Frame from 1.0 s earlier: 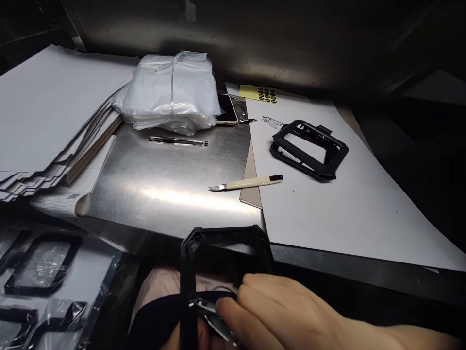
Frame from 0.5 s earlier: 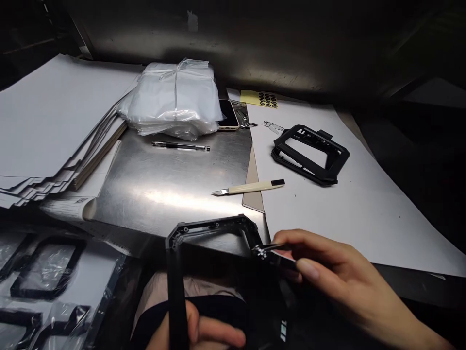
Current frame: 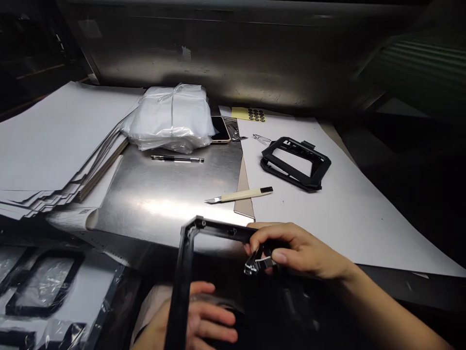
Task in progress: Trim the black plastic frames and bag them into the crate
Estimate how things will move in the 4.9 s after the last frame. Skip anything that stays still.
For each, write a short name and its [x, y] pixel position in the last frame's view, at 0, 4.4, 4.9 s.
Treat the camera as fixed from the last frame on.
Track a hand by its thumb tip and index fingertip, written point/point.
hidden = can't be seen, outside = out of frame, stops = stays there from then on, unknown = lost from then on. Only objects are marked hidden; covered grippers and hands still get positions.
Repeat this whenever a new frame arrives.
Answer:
metal nippers: [261, 263] [198, 277] [196, 285]
right hand: [263, 259]/[248, 258] [207, 279]/[204, 284] [198, 297]/[206, 297]

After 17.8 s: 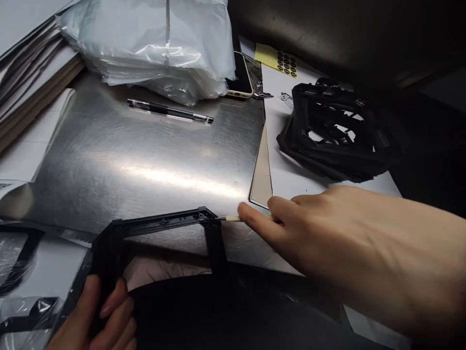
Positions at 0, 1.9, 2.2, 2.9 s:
cream-handled craft knife: [251, 219] [238, 223] [228, 228] [279, 193]
right hand: [274, 221]/[250, 222] [248, 225]/[264, 240] [246, 227]/[243, 245] [200, 227]/[192, 226]

